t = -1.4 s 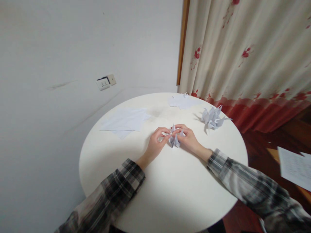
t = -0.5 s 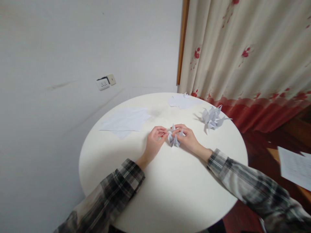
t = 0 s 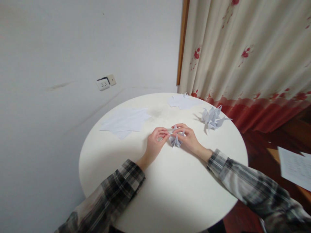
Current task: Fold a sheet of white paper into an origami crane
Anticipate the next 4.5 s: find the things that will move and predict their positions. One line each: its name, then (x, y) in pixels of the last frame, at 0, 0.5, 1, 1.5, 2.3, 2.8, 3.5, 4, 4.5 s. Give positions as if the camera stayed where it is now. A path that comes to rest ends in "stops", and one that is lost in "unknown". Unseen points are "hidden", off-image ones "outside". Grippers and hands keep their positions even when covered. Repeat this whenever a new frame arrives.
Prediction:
white paper origami crane: (175, 138) (176, 137) (175, 135) (175, 131) (175, 131) (174, 135) (176, 143) (174, 144) (173, 144)

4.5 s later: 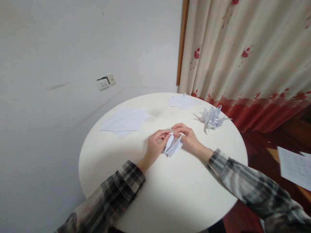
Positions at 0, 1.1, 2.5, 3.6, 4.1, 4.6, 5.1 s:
white paper origami crane: (173, 145) (173, 145) (173, 145) (173, 141) (172, 140) (172, 139) (173, 142)

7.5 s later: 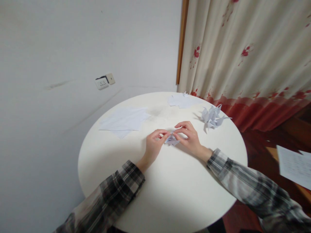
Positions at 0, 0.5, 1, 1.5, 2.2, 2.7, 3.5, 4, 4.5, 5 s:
white paper origami crane: (172, 138) (172, 137) (172, 134) (169, 128) (171, 125) stops

